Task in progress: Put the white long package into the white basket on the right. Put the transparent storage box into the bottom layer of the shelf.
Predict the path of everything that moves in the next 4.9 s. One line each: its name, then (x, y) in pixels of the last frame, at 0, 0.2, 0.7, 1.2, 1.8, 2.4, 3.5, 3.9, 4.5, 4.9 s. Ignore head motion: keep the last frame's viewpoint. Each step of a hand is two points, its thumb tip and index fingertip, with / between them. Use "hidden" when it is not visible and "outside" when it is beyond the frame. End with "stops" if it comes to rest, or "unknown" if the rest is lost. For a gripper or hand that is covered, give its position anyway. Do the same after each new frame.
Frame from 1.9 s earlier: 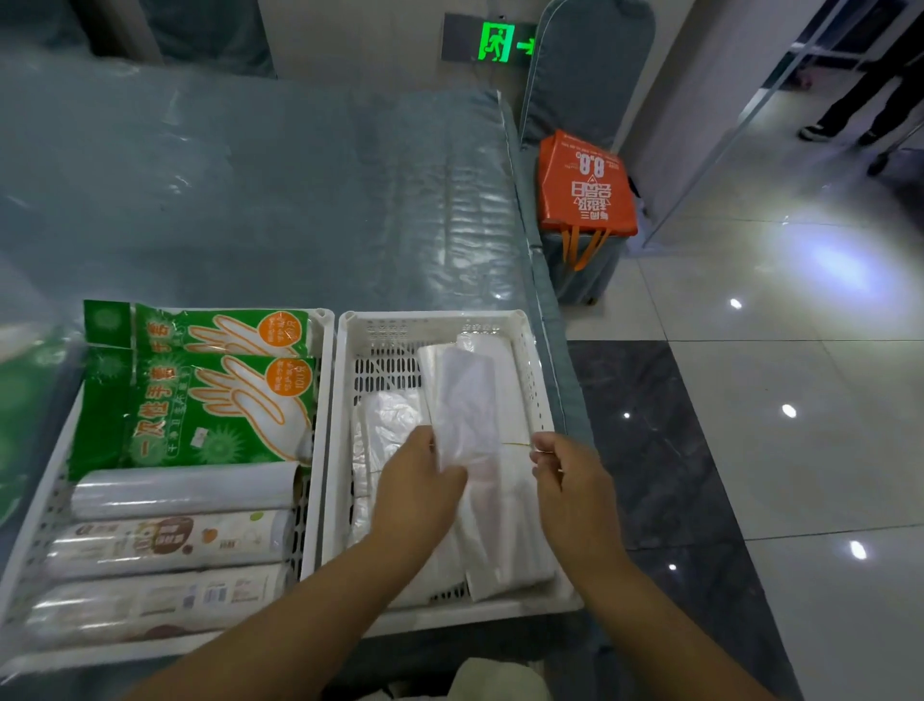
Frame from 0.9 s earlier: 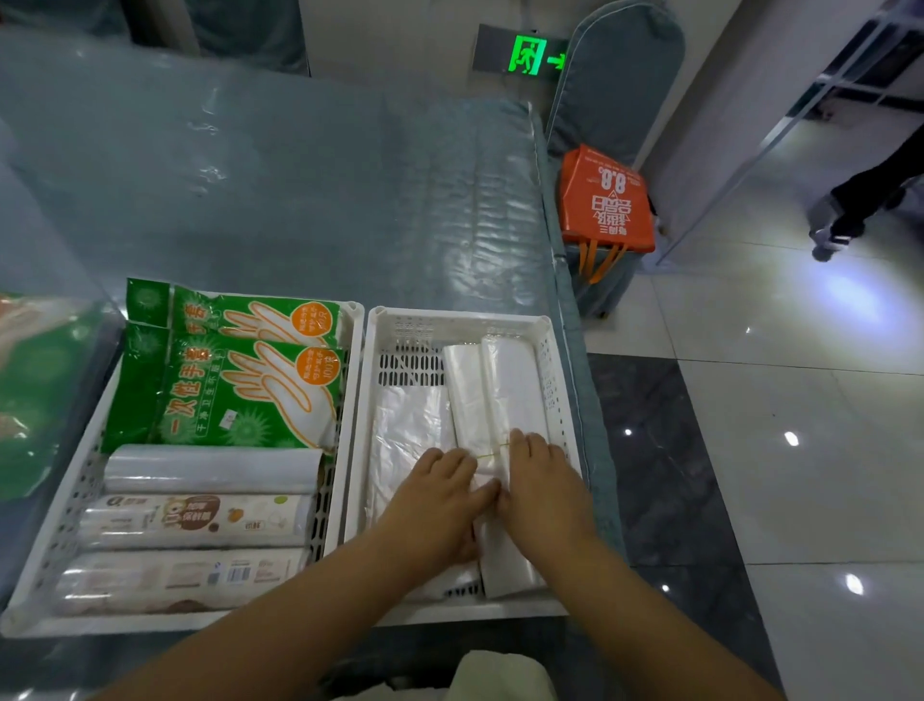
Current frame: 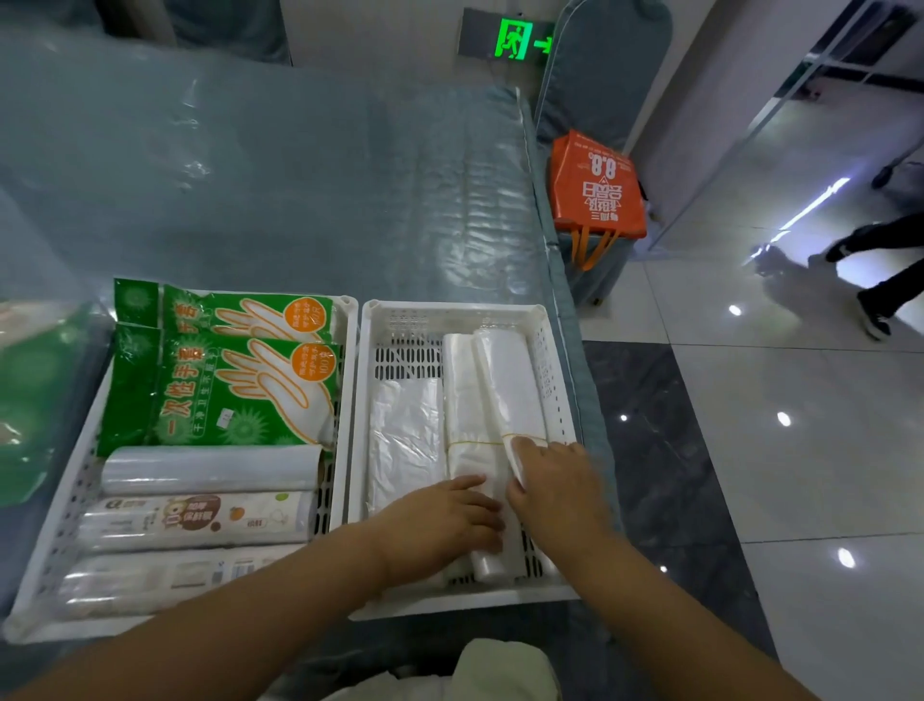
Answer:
transparent storage box: (36, 383) (36, 383) (36, 383) (36, 383) (36, 383) outside outside outside outside outside
left hand: (474, 543)/(503, 537) (457, 523)/(496, 504) (474, 509)/(468, 434) (262, 465)/(273, 433) outside outside unknown
right hand: (505, 476)/(509, 447) (491, 464)/(497, 420) (479, 461)/(488, 431) (348, 429)/(343, 414) outside outside outside unknown

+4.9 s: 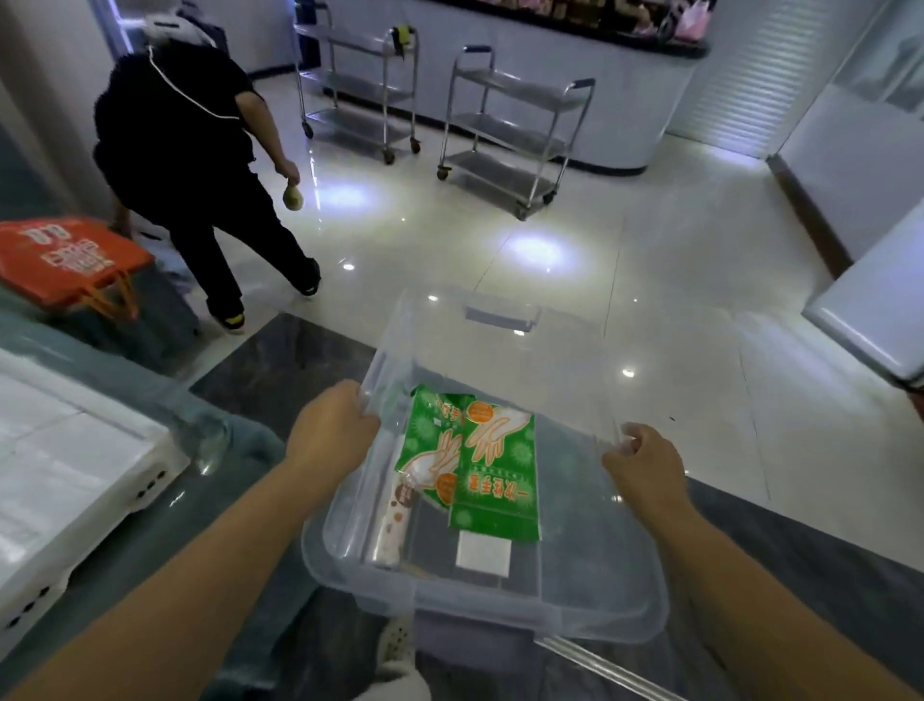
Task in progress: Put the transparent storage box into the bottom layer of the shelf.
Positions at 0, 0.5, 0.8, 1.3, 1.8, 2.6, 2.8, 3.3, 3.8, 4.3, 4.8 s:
transparent storage box: (488, 477) (515, 356) (523, 295) (504, 218) (487, 166) (427, 120) (412, 107) (372, 88) (319, 72) (279, 54) (232, 38)
left hand: (370, 413)/(365, 409) (441, 273)/(440, 274) (473, 221)/(467, 218) (464, 160)/(455, 159) (457, 114)/(450, 113) (404, 76)/(398, 76) (387, 62)/(381, 63) (351, 46)/(347, 46) (297, 32)/(294, 32) (252, 11)/(249, 11) outside
right hand: (609, 457)/(613, 439) (590, 317)/(596, 310) (588, 254)/(595, 247) (554, 171)/(558, 167) (529, 126)/(530, 123) (455, 77)/(453, 76) (439, 66)/(436, 65) (396, 49)/(395, 48) (337, 29)/(334, 29) (292, 15)/(292, 15) outside

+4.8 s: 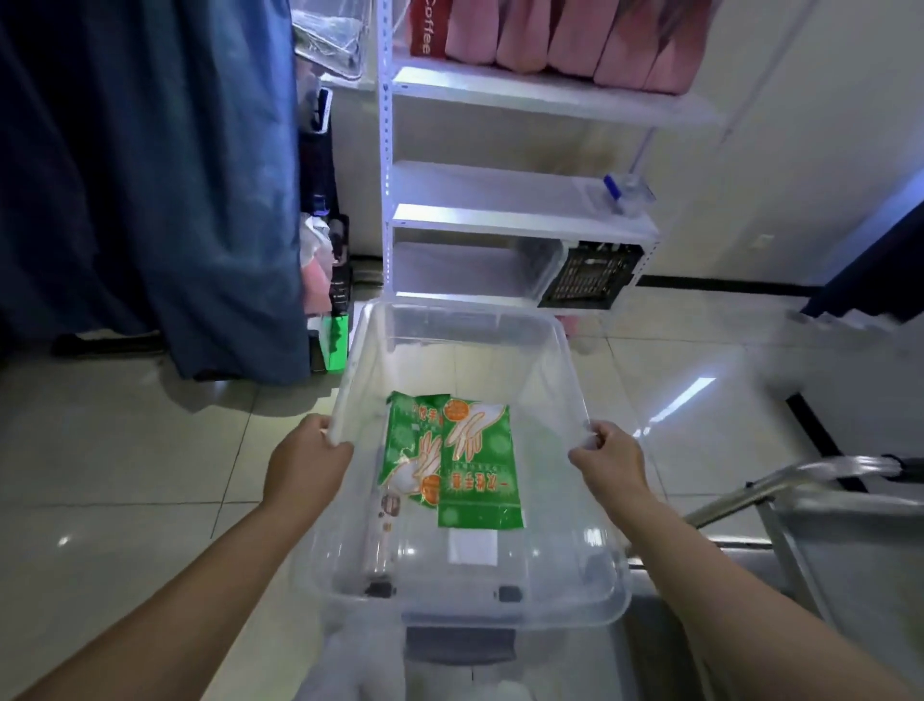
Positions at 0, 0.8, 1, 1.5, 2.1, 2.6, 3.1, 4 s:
transparent storage box: (462, 470) (476, 267) (484, 266) (470, 271) (459, 266) (455, 264) (450, 250) (448, 249)
left hand: (347, 444)/(336, 430) (413, 255)/(405, 249) (425, 260)/(417, 259) (422, 267)/(414, 263) (418, 253)/(410, 253) (422, 281)/(415, 285) (412, 254)/(413, 256) (412, 250)/(415, 250)
right hand: (577, 459)/(575, 439) (541, 267)/(544, 256) (538, 263)/(540, 262) (515, 268)/(514, 262) (502, 268)/(509, 259) (500, 280)/(499, 279) (484, 262)/(486, 258) (484, 255)/(486, 253)

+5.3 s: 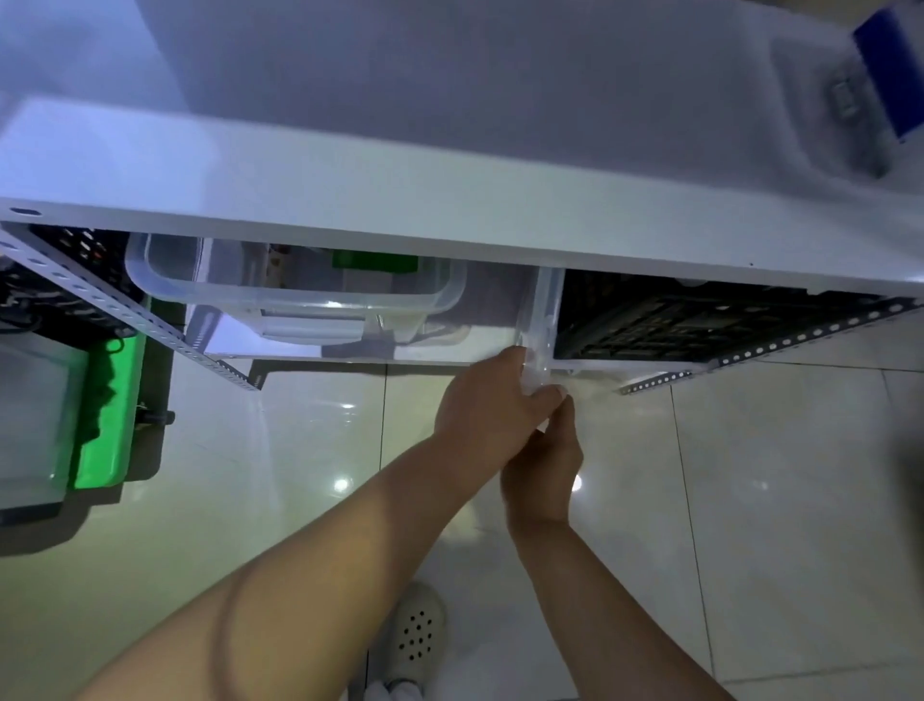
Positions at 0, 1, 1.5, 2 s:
transparent box lid: (541, 330) (359, 380) (304, 290) (323, 272)
left hand: (558, 381)/(531, 351) (132, 481)/(167, 453) (114, 291)/(108, 296) (152, 241)/(140, 241)
right hand: (519, 408)/(526, 402) (471, 496)/(490, 492) (416, 316)/(432, 329) (432, 296)/(446, 314)

